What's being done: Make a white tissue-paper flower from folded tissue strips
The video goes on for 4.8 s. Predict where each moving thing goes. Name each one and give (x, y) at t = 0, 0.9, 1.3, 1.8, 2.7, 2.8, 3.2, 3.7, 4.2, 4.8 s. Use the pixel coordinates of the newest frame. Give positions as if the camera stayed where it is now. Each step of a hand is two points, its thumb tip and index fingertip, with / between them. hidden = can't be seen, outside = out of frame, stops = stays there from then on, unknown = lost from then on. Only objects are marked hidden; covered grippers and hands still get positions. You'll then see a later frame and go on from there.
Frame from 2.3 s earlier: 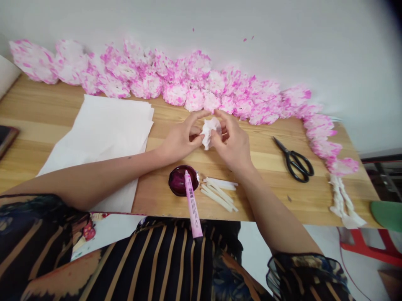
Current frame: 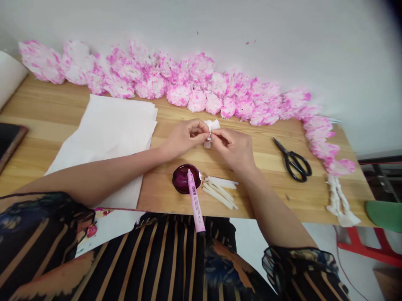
left hand: (211, 136)/(208, 136) (209, 134)/(206, 134) (208, 135)/(205, 134) (210, 132)/(207, 135) (206, 133)/(203, 133) (205, 131)/(203, 131) (207, 135)/(204, 135) (210, 135)/(200, 140) (209, 139)/(206, 142) (209, 122)/(204, 133)
right hand: (213, 136)/(207, 139) (215, 136)/(209, 138) (215, 130)/(211, 138) (214, 134)/(209, 141) (212, 135)/(207, 137) (214, 133)/(209, 137) (212, 131)/(210, 135) (215, 126)/(213, 137) (222, 120)/(219, 134) (213, 130)/(214, 131)

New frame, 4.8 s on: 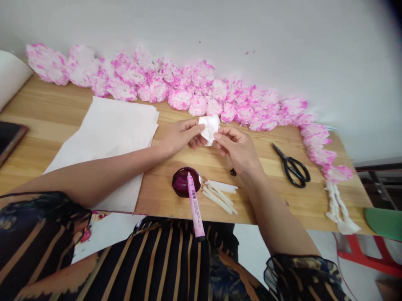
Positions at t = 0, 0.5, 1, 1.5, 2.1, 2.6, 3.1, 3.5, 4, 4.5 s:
left hand: (210, 126)/(204, 137) (210, 138)/(207, 145) (207, 128)/(203, 137) (207, 139)/(204, 143) (205, 126)/(202, 136) (206, 137)/(204, 140) (205, 130)/(203, 136) (202, 128)/(201, 132) (207, 138)/(205, 142) (206, 136)/(204, 119)
right hand: (214, 134)/(214, 135) (218, 130)/(218, 133) (215, 134)/(214, 136) (218, 132)/(216, 134) (215, 134)/(214, 142) (216, 134)/(214, 141) (212, 138)/(210, 143) (219, 134)/(216, 135) (216, 140)/(217, 116) (215, 139)/(214, 120)

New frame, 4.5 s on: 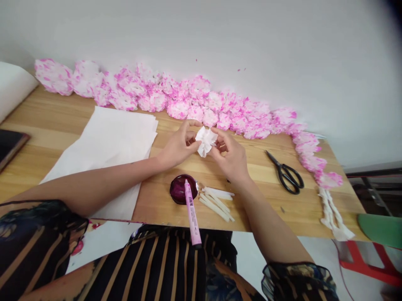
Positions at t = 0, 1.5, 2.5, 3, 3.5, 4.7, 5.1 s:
left hand: (203, 144)/(201, 128) (205, 143)/(203, 140) (197, 138)/(197, 139) (197, 139)/(200, 137) (200, 142)/(204, 142) (201, 143)/(201, 137) (201, 144)/(200, 136)
right hand: (211, 146)/(210, 129) (209, 146)/(206, 149) unknown

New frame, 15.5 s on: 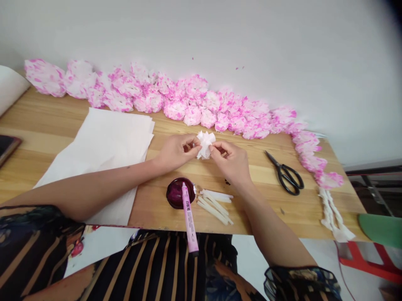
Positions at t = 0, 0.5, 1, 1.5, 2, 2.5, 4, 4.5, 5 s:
white tissue-paper flower: (205, 145) (207, 144) (205, 146) (206, 146) (205, 147) (204, 142) (203, 137) (203, 139) (203, 134)
right hand: (212, 148)/(207, 150) (208, 148)/(204, 150) (209, 148)/(204, 149) (211, 145)/(206, 147) (209, 146)/(206, 149) (220, 139)/(214, 146) (217, 142)/(213, 141) unknown

